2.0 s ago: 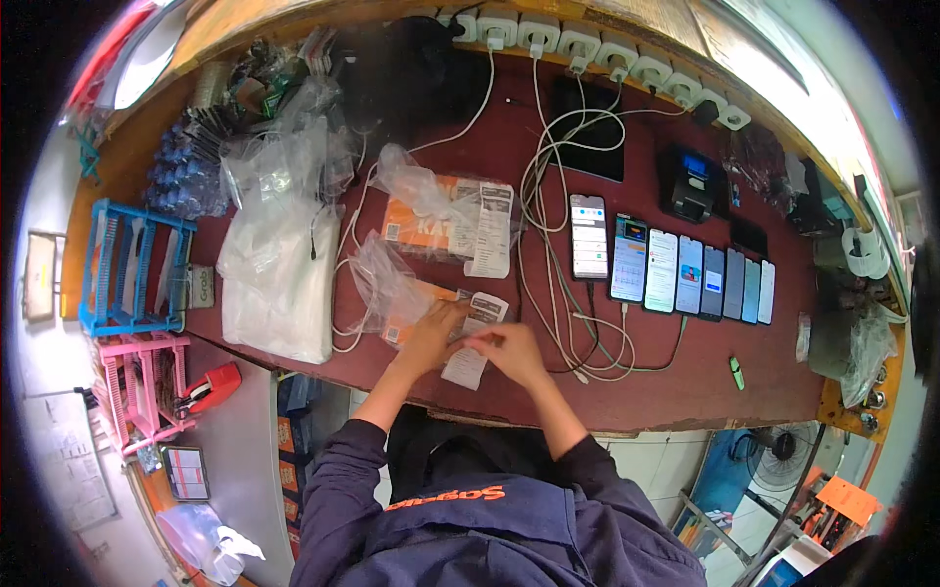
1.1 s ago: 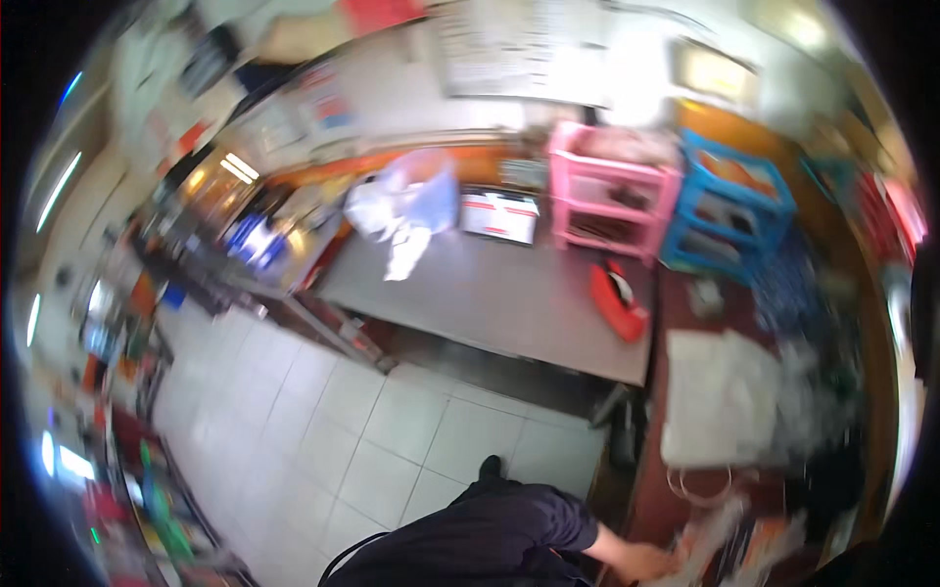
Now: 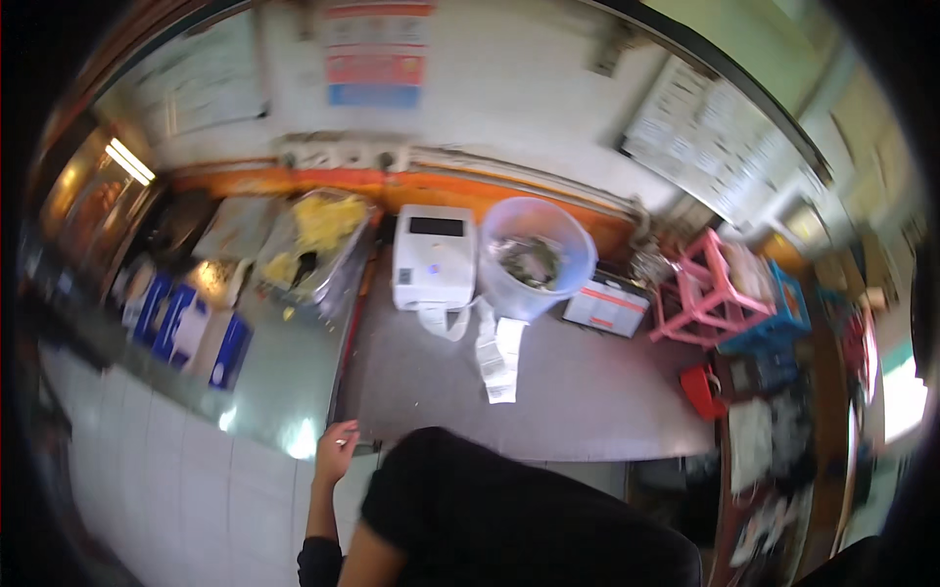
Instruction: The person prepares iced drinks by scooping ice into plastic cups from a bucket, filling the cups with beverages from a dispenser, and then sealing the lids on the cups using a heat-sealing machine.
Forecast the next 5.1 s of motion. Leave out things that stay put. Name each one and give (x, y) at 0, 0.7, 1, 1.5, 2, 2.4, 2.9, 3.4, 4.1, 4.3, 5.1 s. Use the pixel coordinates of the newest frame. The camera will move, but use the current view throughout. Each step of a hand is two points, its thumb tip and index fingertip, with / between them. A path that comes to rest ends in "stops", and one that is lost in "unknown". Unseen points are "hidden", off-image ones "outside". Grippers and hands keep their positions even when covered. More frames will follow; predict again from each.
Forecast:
left hand: (357, 435)/(354, 422) (304, 389)/(305, 379) (311, 376)/(314, 367) (388, 462)/(387, 453) (431, 464)/(429, 455) (429, 467)/(429, 459) (505, 425)/(504, 415) (767, 484)/(764, 474) (621, 463)/(624, 454) (530, 519)/(531, 511) outside
right hand: outside (471, 367)/(473, 358) (578, 346)/(587, 323) (605, 312)/(593, 286) (604, 318)/(595, 287) (593, 327)/(592, 292) (569, 351)/(579, 315) (578, 344)/(589, 309) (528, 470)/(522, 468) (512, 538)/(507, 533) outside

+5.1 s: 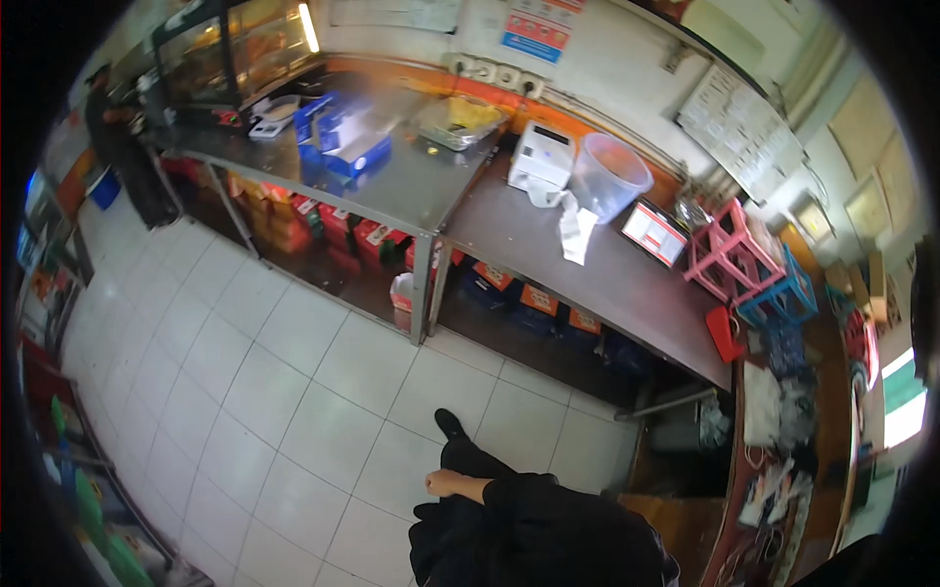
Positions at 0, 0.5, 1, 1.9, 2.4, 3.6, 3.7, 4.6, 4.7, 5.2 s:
left hand: (376, 583)/(373, 586) (319, 550)/(312, 547) (337, 547)/(329, 544) outside unknown
right hand: (425, 485)/(427, 481) (454, 500)/(457, 497) (445, 492)/(450, 488) (246, 537)/(251, 528) unknown

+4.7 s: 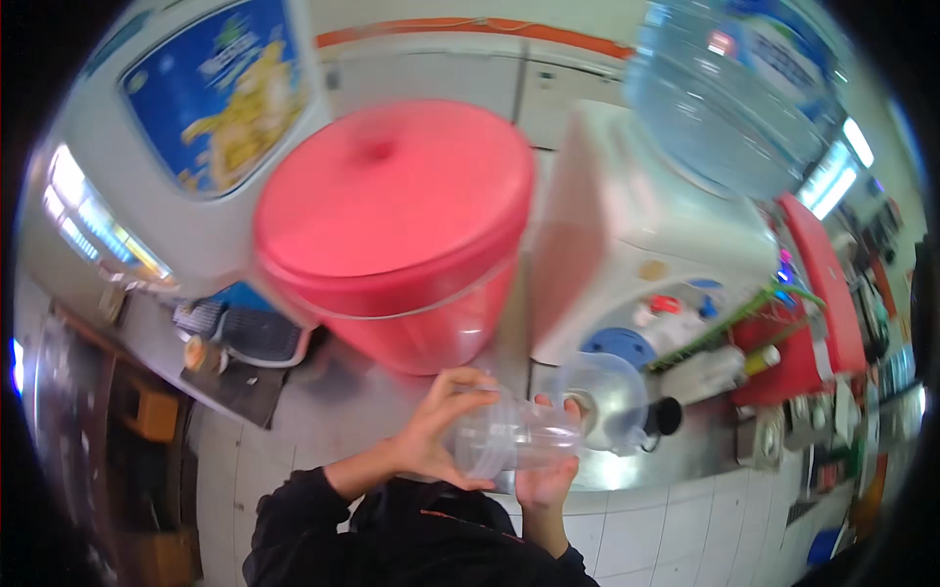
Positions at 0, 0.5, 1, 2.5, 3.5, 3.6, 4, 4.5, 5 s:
clear plastic cup: (496, 434) (347, 394) (330, 391) (314, 397) hidden hidden hidden hidden (291, 405)
clear plastic cup: (508, 436) (309, 383) (282, 377) (333, 372) (278, 352) (278, 353) (276, 349) (286, 346) (286, 346)
clear plastic cup: (540, 437) (417, 423) (393, 408) stops
metal ice scoop: hidden hidden hidden hidden (408, 322) (412, 325) (439, 296) (389, 318) (347, 273)
left hand: (489, 482)/(497, 393) (341, 424)/(348, 370) (312, 425)/(321, 359) (349, 400)/(350, 383) (320, 433)/(274, 386) (320, 434)/(274, 386) (313, 431)/(270, 391) (245, 406)/(210, 382) (316, 415)/(272, 391)
right hand: (574, 464)/(567, 399) (412, 443)/(434, 416) (428, 445)/(455, 419) unknown

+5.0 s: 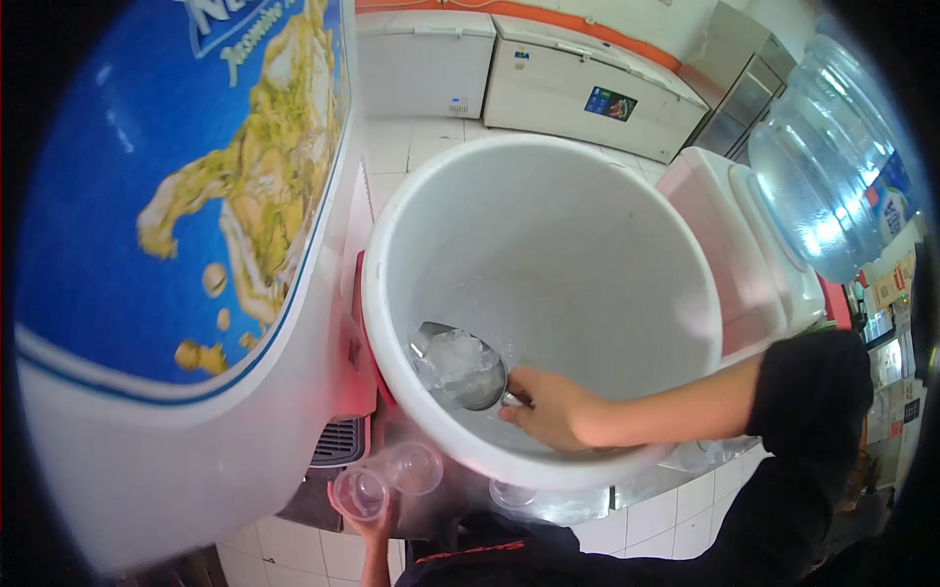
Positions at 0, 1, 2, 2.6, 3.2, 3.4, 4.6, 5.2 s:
clear plastic cup: (360, 495) (342, 495) (424, 486) (409, 500) (385, 526) (383, 523) (390, 513) (432, 515)
metal ice scoop: (463, 367) (537, 394) (556, 350) (524, 299) (459, 358) (461, 306) (504, 383) (577, 420)
left hand: (393, 497)/(328, 482) (370, 495)/(308, 479) (473, 514)/(361, 449) (451, 538)/(401, 457) (430, 562)/(392, 506) (428, 554)/(389, 497) (432, 549)/(388, 488) (464, 553)/(396, 480)
right hand: (505, 408)/(505, 392) (609, 413)/(613, 392) (638, 376)/(630, 373) (589, 264)/(583, 253) (497, 348)/(506, 339) (497, 312)/(500, 303) (572, 363)/(562, 352) (655, 437)/(652, 416)

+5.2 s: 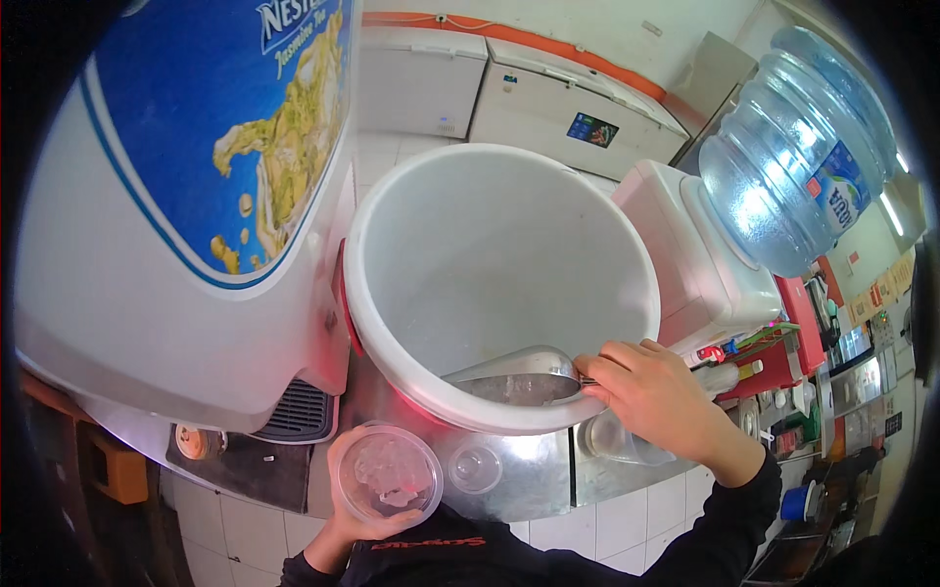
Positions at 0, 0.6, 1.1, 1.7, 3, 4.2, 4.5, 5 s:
clear plastic cup: (388, 475) (381, 466) (375, 457) (418, 447) (331, 463) stops
clear plastic cup: hidden hidden hidden hidden (370, 469) (415, 481) (416, 482) (399, 478)
metal ice scoop: (517, 376) (518, 374) (496, 346) (454, 409) (427, 364) (513, 372) (514, 372) (503, 360)
right hand: (591, 394)/(586, 373) (594, 398)/(591, 375) (563, 355)/(562, 347) (575, 386)/(575, 368) (466, 355)/(466, 352) (609, 403)/(585, 369) (606, 406)/(587, 365) (587, 373)/(574, 352)

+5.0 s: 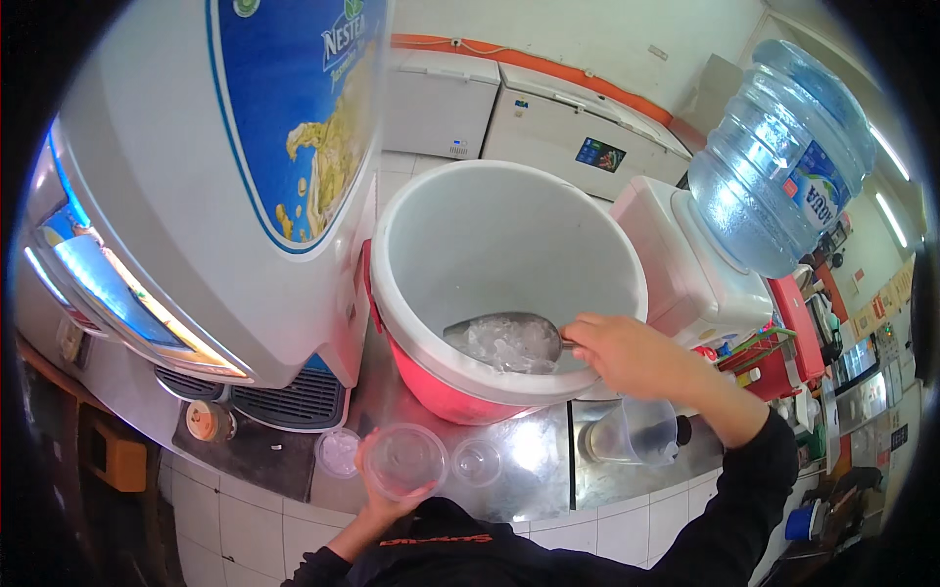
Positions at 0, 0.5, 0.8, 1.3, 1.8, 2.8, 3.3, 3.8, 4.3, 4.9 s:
clear plastic cup: (404, 461) (398, 379) (436, 348) (365, 460) (356, 481) (373, 455) (374, 454) (386, 404) (415, 390) (370, 462)
metal ice scoop: (507, 342) (502, 293) (475, 275) (468, 333) (433, 346) (501, 352) (506, 353) (496, 328) (476, 319) (440, 348)
left hand: (432, 482)/(377, 436) (430, 417)/(370, 331) (462, 406)/(401, 285) (407, 483)/(359, 407) (396, 500)/(356, 449) (401, 494)/(343, 422) (405, 497)/(345, 420) (424, 450)/(356, 362) (452, 443)/(386, 339) (413, 486)/(362, 422)
right hand: (581, 355)/(569, 337) (575, 303)/(563, 311) (591, 225)/(562, 212) (491, 323)/(490, 322) (491, 359)/(488, 360) (592, 386)/(571, 351) (594, 386)/(574, 347) (570, 345)/(562, 343) (590, 291)/(566, 289) (479, 341)/(472, 339)

